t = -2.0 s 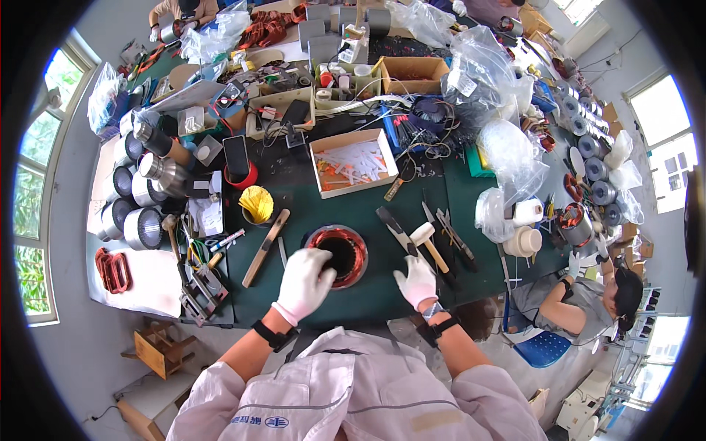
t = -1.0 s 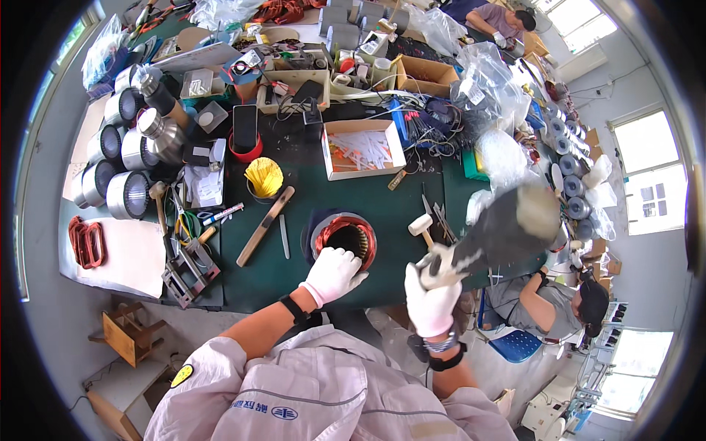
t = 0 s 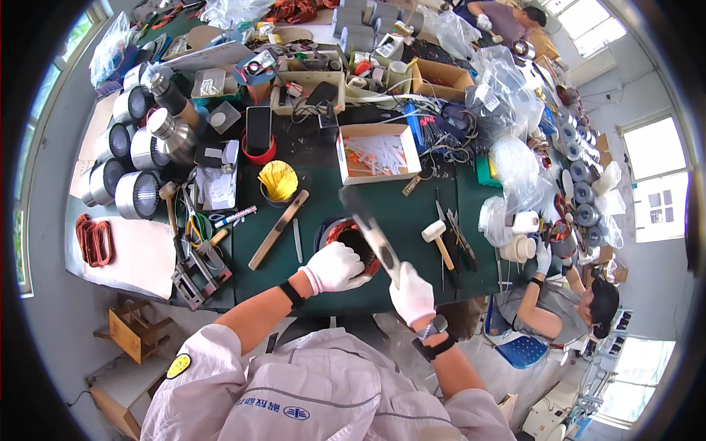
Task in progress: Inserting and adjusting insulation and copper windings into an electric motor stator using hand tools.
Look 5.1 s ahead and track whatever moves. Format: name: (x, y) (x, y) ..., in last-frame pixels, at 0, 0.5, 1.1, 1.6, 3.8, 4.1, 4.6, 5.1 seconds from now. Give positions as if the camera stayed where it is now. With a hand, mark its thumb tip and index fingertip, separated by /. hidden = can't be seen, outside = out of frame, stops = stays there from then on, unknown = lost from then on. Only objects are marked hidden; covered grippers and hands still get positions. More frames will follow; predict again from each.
flat wooden paddle with black-taped tip: (373, 234) (392, 218) (374, 223) (407, 205) (418, 250) stops
large wooden-handled mallet: (171, 209) (171, 209) (171, 209) (171, 209) (166, 212) (169, 205) (261, 225) (400, 238)
left hand: (367, 275)/(353, 272) (364, 266)/(354, 261) (376, 263)/(362, 264) (377, 273)/(364, 272) (179, 234)/(171, 234) (178, 230)/(181, 234) (302, 283)/(295, 263) (334, 222)/(340, 208)
right hand: (397, 278)/(407, 268) (404, 268)/(414, 258) (399, 266)/(406, 257) (414, 263)/(423, 253) (385, 233)/(382, 226) (388, 234)/(387, 230) (302, 298)/(312, 271) (402, 300)/(404, 295)

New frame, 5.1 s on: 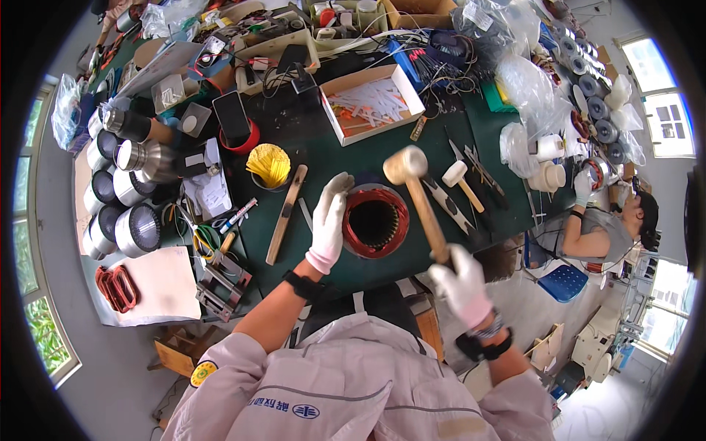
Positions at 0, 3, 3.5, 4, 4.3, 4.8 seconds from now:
large wooden-handled mallet: (419, 198) (406, 205) (510, 159) (389, 246) (387, 249) (426, 192)
left hand: (338, 196)/(343, 175) (325, 193)/(342, 182) (332, 195)/(343, 183) (315, 189)/(334, 179) (329, 185)/(341, 173) (325, 196)/(341, 185)
right hand: (436, 266)/(436, 259) (451, 267)/(458, 266) (466, 255)/(469, 253) (423, 299)/(425, 298) (410, 304)/(418, 303) (448, 262)/(452, 266)

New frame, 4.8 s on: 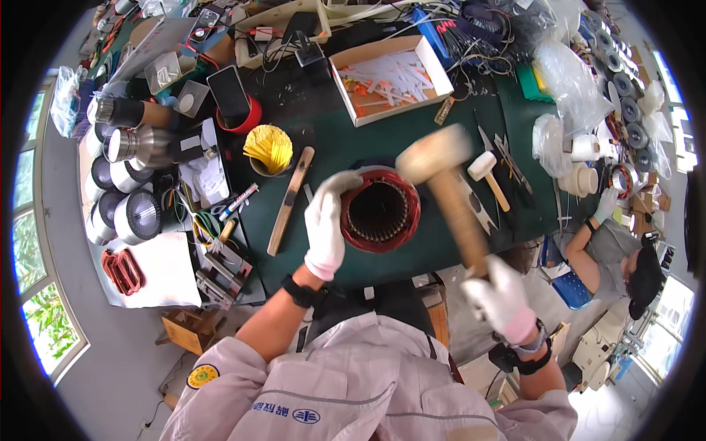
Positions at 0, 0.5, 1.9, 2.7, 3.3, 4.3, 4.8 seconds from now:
large wooden-handled mallet: (452, 196) (408, 251) (472, 206) (488, 169) stops
left hand: (332, 192)/(352, 177) (351, 181)/(364, 167) (356, 207)/(347, 194) (380, 190)/(371, 175) (369, 202)/(349, 184) (338, 311)/(337, 312) (367, 305)/(368, 301)
right hand: (467, 279)/(471, 283) (433, 310)/(447, 308) (480, 255)/(488, 260) (388, 192)/(390, 178) (403, 197)/(418, 187) (444, 232)/(445, 222) (453, 233)/(458, 219)

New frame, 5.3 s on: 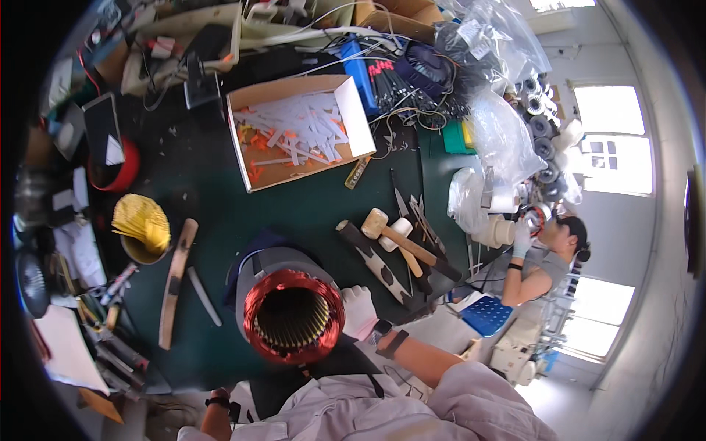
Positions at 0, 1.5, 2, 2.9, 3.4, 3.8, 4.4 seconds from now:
motor stator with copper windings: (289, 306) (289, 306) (289, 306) (289, 306) (289, 306) (297, 288) (289, 293)
flat wooden paddle with black-taped tip: (375, 263) (375, 263) (375, 263) (375, 263) (367, 252) (341, 256) (297, 275)
beige stepped forming plug: (495, 232) (504, 256) (385, 356) (302, 311) (327, 339) (306, 322) (297, 328)
left hand: (236, 375)/(235, 369) (164, 363)/(170, 360) (176, 346)/(178, 342) (278, 280)/(292, 251) (331, 330)/(328, 284) (329, 347)/(342, 332) (312, 365)/(332, 331)
right hand: (330, 308)/(334, 304) (500, 271)/(523, 247) (402, 384)/(430, 367) (281, 333)/(291, 311) (369, 279)/(383, 258) (375, 299)/(378, 280) (338, 340)/(341, 322)

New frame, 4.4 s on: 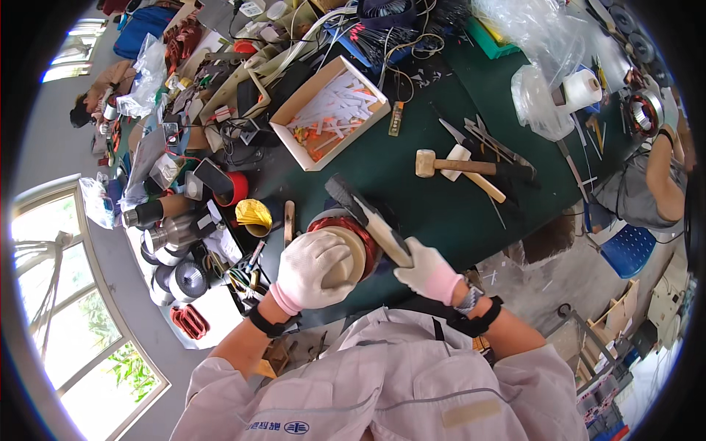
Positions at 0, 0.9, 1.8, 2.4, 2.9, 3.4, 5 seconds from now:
flat wooden paddle with black-taped tip: (371, 220) (378, 217) (400, 208) (409, 209) (386, 216) (358, 235) (488, 180)
beige stepped forming plug: (336, 256) (337, 268) (345, 266) (347, 261) (343, 257) (267, 296) (463, 190)
left hand: (348, 285)/(348, 255) (344, 296)/(345, 263) (363, 286)/(363, 266) (357, 283)/(356, 256) (349, 287)/(347, 247) (273, 319)/(239, 287) (473, 257)/(475, 215)
right hand: (398, 271)/(407, 256) (399, 271)/(408, 257) (398, 274)/(411, 263) (404, 268)/(415, 260) (415, 266)/(424, 252) (417, 266)/(419, 253) (503, 212)/(510, 196)

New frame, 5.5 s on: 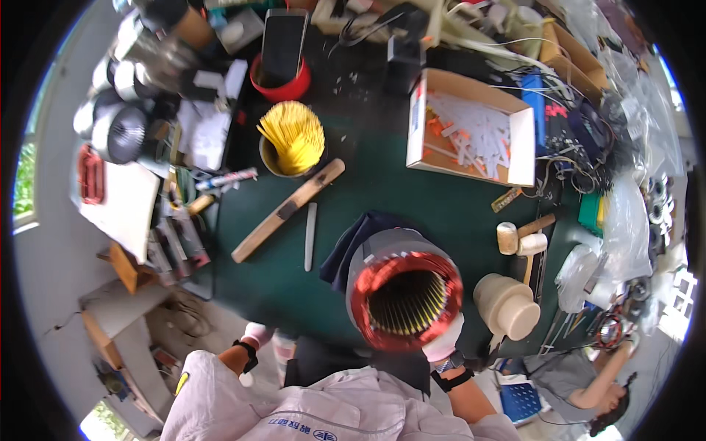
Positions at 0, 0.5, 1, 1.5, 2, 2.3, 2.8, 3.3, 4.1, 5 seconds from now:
motor stator with copper windings: (403, 289) (427, 312) (417, 281) (430, 220) (411, 206) (409, 239) (390, 316) stops
flat wooden paddle with black-taped tip: (509, 318) (503, 328) (498, 339) (498, 339) (498, 339) (498, 339) (498, 339) (498, 339) (498, 339) (507, 310)
dark blue cloth pad: (347, 249) (347, 249) (347, 249) (347, 249) (383, 244) (387, 268) (370, 277) stops
metal frame jig: (176, 245) (176, 245) (176, 245) (176, 245) (176, 245) (176, 245) (176, 245) (176, 245) (183, 259) (198, 269)
left hand: (276, 328)/(275, 325) (325, 322)/(327, 319) (299, 283)/(302, 279) (297, 341)/(306, 327) (350, 193)/(368, 177) (342, 228)/(363, 215) (389, 353)/(388, 342) (327, 325)/(327, 307) (223, 259)/(207, 248) (272, 285)/(272, 279)
right hand: (422, 321)/(428, 320) (440, 341)/(443, 334) (454, 276)/(453, 263) (460, 225)/(450, 210) (455, 218)/(442, 203) (452, 248)/(434, 234) (439, 312)/(444, 305) (438, 319)/(444, 313) (437, 319)/(442, 314) (503, 318)/(513, 315)

